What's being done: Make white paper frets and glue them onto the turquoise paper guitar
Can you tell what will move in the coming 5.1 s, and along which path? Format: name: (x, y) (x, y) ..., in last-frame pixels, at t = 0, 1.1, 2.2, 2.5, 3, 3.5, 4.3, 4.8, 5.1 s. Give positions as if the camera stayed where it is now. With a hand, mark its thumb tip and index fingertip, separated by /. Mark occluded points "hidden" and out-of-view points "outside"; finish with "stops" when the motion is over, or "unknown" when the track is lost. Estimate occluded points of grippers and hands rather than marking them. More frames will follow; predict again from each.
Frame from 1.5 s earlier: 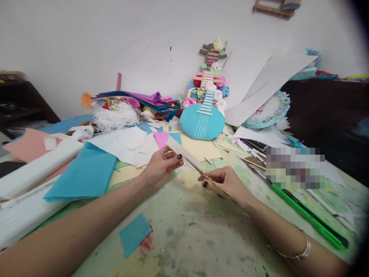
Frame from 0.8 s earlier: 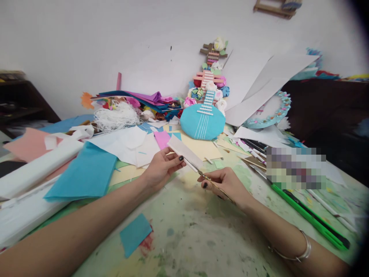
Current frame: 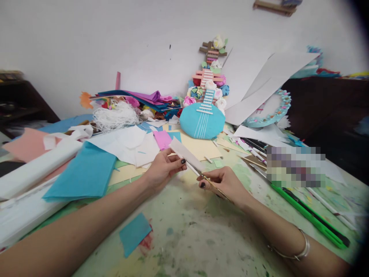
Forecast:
narrow white paper strip: (190, 166) (192, 170) (192, 171) (192, 171) (192, 168) (193, 168) (195, 170) (194, 170) (199, 177)
wider folded white paper piece: (186, 154) (189, 156) (193, 162) (193, 162) (195, 162) (197, 163) (201, 165) (201, 165) (202, 167)
left hand: (183, 162)/(179, 155) (186, 164)/(180, 156) (189, 169)/(184, 160) (190, 170)/(183, 160) (185, 159)/(181, 163) (186, 161)/(185, 166) (190, 166)/(190, 168) (189, 166)/(189, 169) (192, 170)/(190, 174)
right hand: (194, 188)/(193, 190) (191, 189)/(201, 196) (190, 190)/(195, 169) (189, 189)/(195, 170) (191, 185)/(197, 168) (192, 186)/(196, 169) (190, 188)/(195, 172) stops

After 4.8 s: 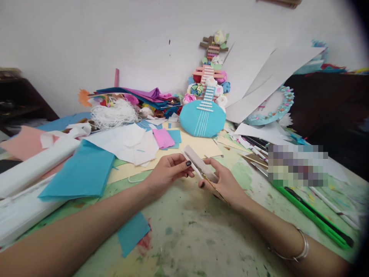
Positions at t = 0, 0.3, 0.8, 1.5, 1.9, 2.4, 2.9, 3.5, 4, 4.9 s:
gold-handled scissors: (209, 183) (208, 181) (208, 181) (208, 181) (207, 180) (211, 178) (219, 166) (218, 169) (215, 181) (215, 181)
narrow white paper strip: (194, 168) (199, 176) (199, 176) (200, 176) (200, 177) (200, 179) (198, 177) (181, 171) (190, 188) (194, 193)
wider folded white paper piece: (201, 163) (202, 166) (202, 166) (202, 167) (202, 167) (202, 163) (214, 153) (217, 154) (206, 168) (203, 168)
left hand: (189, 164)/(189, 167) (191, 168)/(189, 172) (192, 169)/(191, 172) (192, 169)/(192, 172) (190, 169)/(191, 172) (192, 170)/(190, 174) (191, 169)/(187, 172) (182, 159)/(184, 149) (193, 174)/(197, 173) (200, 184)/(201, 183)
right hand: (190, 185)/(194, 171) (189, 185)/(194, 172) (188, 186)/(195, 172) (190, 184)/(193, 174) (188, 184)/(193, 175) (199, 176)/(189, 175) (201, 171)/(204, 165) (205, 171)/(211, 154) (205, 169)/(201, 162) (204, 167)/(201, 174)

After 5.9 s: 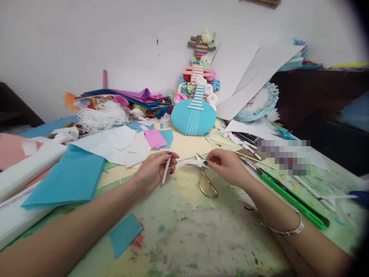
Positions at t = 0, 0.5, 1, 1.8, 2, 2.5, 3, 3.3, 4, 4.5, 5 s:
gold-handled scissors: (205, 178) (205, 178) (205, 178) (211, 176) (212, 177) (208, 178) (197, 175) (197, 176) (197, 175) (198, 176) (201, 166)
narrow white paper strip: (167, 168) (170, 169) (191, 168) (157, 146) (162, 148) (162, 146) (164, 146) (165, 147) (167, 148) (165, 147) (164, 145)
wider folded white paper piece: (192, 162) (213, 160) (205, 171) (168, 149) stops
left hand: (166, 155)/(172, 158) (169, 154)/(174, 159) (185, 175)/(195, 177) (156, 141)/(158, 144) (160, 143)/(160, 147) (158, 140)/(160, 146) (158, 140)/(161, 145) (160, 143)/(162, 147) (163, 144)/(165, 147) (160, 143)/(162, 147) (159, 143)/(163, 146)
right hand: (205, 165)/(203, 168) (206, 158)/(206, 158) (198, 164)/(196, 165) (213, 183)/(205, 176) (216, 183)/(208, 172) (206, 182)/(201, 172) (184, 195)/(187, 174) (183, 199)/(185, 176) (184, 193)/(184, 176) (182, 196)/(183, 173) (186, 181)/(190, 166)

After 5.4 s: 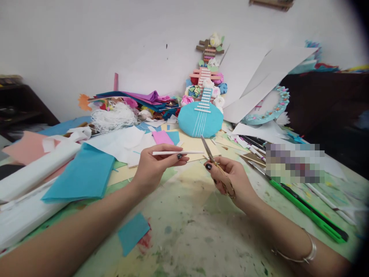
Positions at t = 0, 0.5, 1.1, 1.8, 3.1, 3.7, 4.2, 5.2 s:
gold-handled scissors: (216, 166) (228, 160) (225, 158) (216, 172) (214, 175) (213, 174) (211, 175) (216, 165)
narrow white paper strip: (178, 153) (203, 173) (199, 162) (191, 168) (188, 169) (188, 169) (188, 172) (189, 172)
left hand: (179, 155)/(178, 152) (197, 184)/(200, 180) (185, 167)/(187, 171) (173, 164)/(174, 170) (169, 166)/(172, 172) (168, 165)/(172, 173) (171, 169)/(174, 177) (171, 166)/(174, 177)
right hand: (203, 164)/(203, 168) (212, 162)/(213, 161) (211, 166)/(211, 156) (211, 189)/(210, 169) (208, 190)/(207, 171) (208, 187)/(207, 171) (203, 190)/(204, 170) (206, 178)/(208, 162)

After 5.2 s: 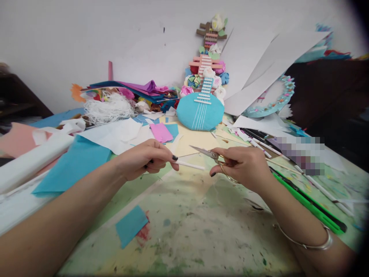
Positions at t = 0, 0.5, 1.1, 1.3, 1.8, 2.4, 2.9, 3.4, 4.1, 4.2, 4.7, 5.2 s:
gold-handled scissors: (216, 158) (214, 165) (216, 165) (220, 162) (211, 167) stops
narrow white paper strip: (188, 165) (189, 167) (178, 150) (172, 142) (174, 144) (174, 143) (175, 146) (175, 145) (179, 150) stops
left hand: (170, 158)/(172, 170) (175, 161)/(176, 169) (184, 156)/(183, 155) (176, 146)/(178, 146) (177, 149)/(181, 149) (177, 148)/(180, 148) (179, 150)/(181, 150) (179, 150)/(180, 150) (182, 153)/(183, 154) stops
right hand: (206, 170)/(208, 154) (200, 174)/(201, 175) (201, 170)/(207, 173) (205, 170)/(213, 169) (200, 174)/(208, 171) (198, 174)/(208, 171) (198, 173)/(208, 171) (195, 177)/(209, 172) (193, 182)/(209, 175) (193, 182)/(209, 175) (193, 182)/(210, 175) (193, 185)/(209, 176)

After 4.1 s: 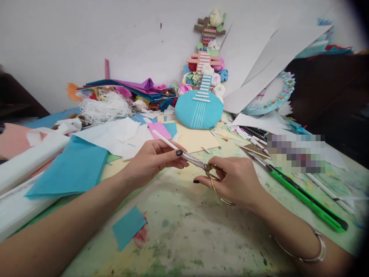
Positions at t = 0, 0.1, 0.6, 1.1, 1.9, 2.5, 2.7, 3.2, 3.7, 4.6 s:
gold-handled scissors: (208, 168) (208, 169) (209, 167) (209, 168) (208, 168) (209, 166) (208, 166) (209, 166) (211, 166) (216, 160)
narrow white paper strip: (176, 149) (176, 149) (177, 148) (177, 148) (177, 151) (180, 149) (180, 149) (181, 150) (181, 150) (183, 155)
left hand: (180, 153)/(181, 153) (180, 153)/(182, 153) (178, 151)/(182, 152) (178, 151)/(181, 152) (182, 154)/(185, 155) (179, 150)/(186, 154) (177, 149)/(187, 151) (178, 149)/(186, 151) (178, 149)/(187, 152) (182, 153)/(187, 161)
right hand: (192, 181)/(208, 174) (191, 182)/(208, 175) (191, 182)/(209, 174) (192, 185)/(209, 175) (191, 184)/(207, 175) (192, 181)/(210, 172) (193, 180)/(210, 172) (194, 178)/(212, 171) (194, 178)/(214, 172) (196, 168)/(215, 171)

